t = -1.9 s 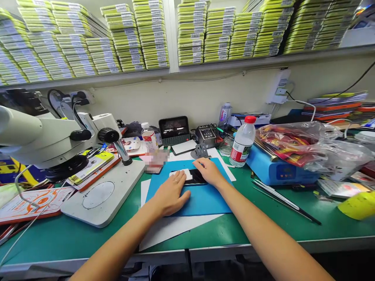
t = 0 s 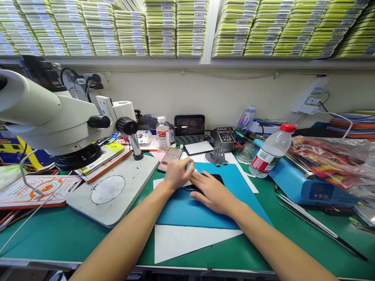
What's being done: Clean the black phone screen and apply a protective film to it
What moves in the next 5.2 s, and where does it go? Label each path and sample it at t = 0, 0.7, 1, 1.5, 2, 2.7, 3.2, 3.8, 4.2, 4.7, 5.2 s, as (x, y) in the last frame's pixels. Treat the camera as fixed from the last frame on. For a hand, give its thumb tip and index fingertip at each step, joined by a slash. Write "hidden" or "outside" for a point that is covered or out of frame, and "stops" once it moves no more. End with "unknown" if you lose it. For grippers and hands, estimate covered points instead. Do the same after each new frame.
small white cleaning cloth: (190, 183) (192, 189) (189, 190) (188, 190) (189, 188) (210, 177) (196, 186) (204, 179) (193, 185) (216, 172) (214, 172)
left hand: (191, 162)/(192, 165) (192, 167)/(193, 173) (193, 167)/(193, 173) (184, 154)/(188, 164) (192, 159)/(196, 169) (191, 162)/(196, 171) (192, 162)/(195, 170) (192, 160)/(193, 169) (194, 163)/(195, 171) (195, 165)/(193, 174) (196, 166)/(193, 176)
right hand: (191, 194)/(185, 182) (196, 187)/(195, 190) (196, 192)/(191, 190) (189, 200)/(183, 187) (195, 194)/(188, 190) (213, 175)/(213, 183) (199, 184)/(202, 187) (204, 179)/(209, 183) (196, 184)/(200, 188) (217, 170)/(220, 175) (215, 172)/(217, 175)

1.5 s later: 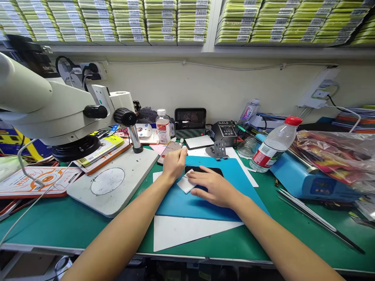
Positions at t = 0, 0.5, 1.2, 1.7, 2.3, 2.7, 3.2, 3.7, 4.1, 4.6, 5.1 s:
small white cleaning cloth: (187, 183) (188, 181) (209, 170) (195, 179) (203, 173) (192, 178) (215, 166) (214, 166) (211, 168) (207, 171) (211, 178)
left hand: (184, 148)/(187, 158) (192, 153)/(195, 163) (191, 156)/(196, 164) (191, 155)/(195, 164) (191, 153)/(193, 162) (193, 156)/(194, 165) (194, 158)/(193, 167) (196, 160)/(193, 169) (196, 161)/(193, 169) (205, 172)/(207, 168) (212, 179)/(207, 181)
right hand: (188, 192)/(182, 180) (194, 187)/(187, 183) (212, 169)/(213, 176) (198, 177)/(202, 180) (203, 172)/(208, 176) (195, 178)/(200, 182) (217, 164)/(219, 169) (215, 166)/(217, 169) (213, 166)/(214, 169) (210, 168)/(209, 170) (215, 162)/(210, 163)

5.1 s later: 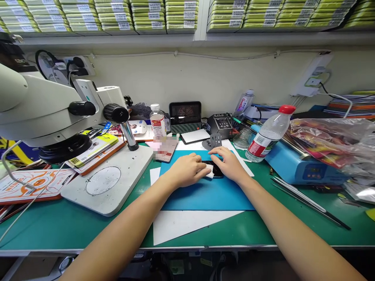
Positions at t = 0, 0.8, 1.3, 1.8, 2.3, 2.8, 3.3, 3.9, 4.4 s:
small white cleaning cloth: (209, 171) (207, 168) (186, 167) (183, 169) (178, 163) (206, 171) (190, 173) (200, 175) (214, 168)
left hand: (210, 171)/(205, 173) (201, 170)/(204, 172) (192, 182)/(193, 169) (196, 186)/(192, 167) (180, 164)/(177, 166) (209, 183)/(207, 176) (188, 176)/(187, 177) (201, 181)/(200, 176) (236, 190)/(228, 170)

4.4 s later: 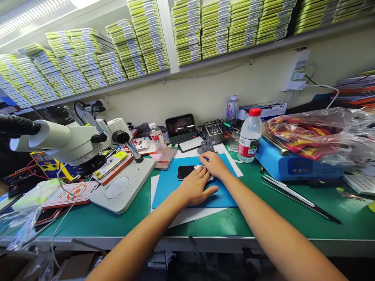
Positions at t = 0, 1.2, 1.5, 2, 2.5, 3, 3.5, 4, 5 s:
small white cleaning cloth: (200, 170) (195, 172) (187, 170) (191, 170) (200, 175) (201, 173) (201, 166) (186, 172) (185, 171)
left hand: (218, 188)/(214, 171) (206, 182)/(202, 171) (196, 180)/(192, 171) (202, 181)/(198, 172) (206, 185)/(204, 174) (206, 182)/(204, 173) (215, 177)/(211, 167) (193, 181)/(191, 172) (190, 174)/(185, 176)
right hand: (201, 158)/(198, 160) (201, 157)/(198, 158) (199, 158)/(196, 157) (200, 158)/(196, 157) (200, 157)/(197, 157) (201, 156)/(198, 157) (202, 149)/(199, 156) (200, 150)/(199, 157) (197, 158)/(196, 162)

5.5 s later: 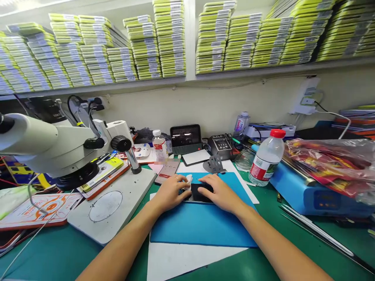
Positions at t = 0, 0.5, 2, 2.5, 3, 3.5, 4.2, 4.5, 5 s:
black smartphone: (199, 193) (198, 192) (198, 189) (191, 189) (191, 189) (194, 190) stops
left hand: (190, 190)/(191, 189) (177, 179)/(178, 184) (197, 208)/(192, 177) (194, 201)/(190, 180) stops
right hand: (198, 190)/(196, 182) (195, 203)/(191, 183) (196, 198)/(191, 176) (185, 197)/(179, 182) (185, 198)/(181, 187) (184, 195)/(182, 189) (184, 193)/(181, 187) stops

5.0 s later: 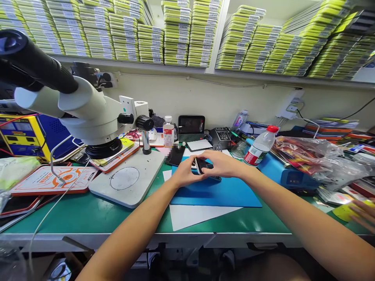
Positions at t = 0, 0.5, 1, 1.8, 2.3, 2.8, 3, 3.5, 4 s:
black smartphone: (207, 169) (206, 168) (206, 170) (210, 183) stops
small white cleaning cloth: hidden hidden hidden (196, 165) (196, 167) (209, 180) (200, 180) (224, 180) (225, 178)
left hand: (207, 175)/(204, 158) (204, 176)/(203, 158) (207, 177)/(200, 160) (196, 167)/(196, 164) (196, 164)/(194, 166) (219, 206)/(208, 184) (213, 202)/(200, 182) (246, 203)/(225, 181) (237, 189)/(225, 177)
right hand: (203, 168)/(197, 163) (202, 173)/(196, 158) (209, 166)/(203, 153) (238, 151)/(237, 148) (236, 152)/(235, 150) (237, 152)/(236, 150) stops

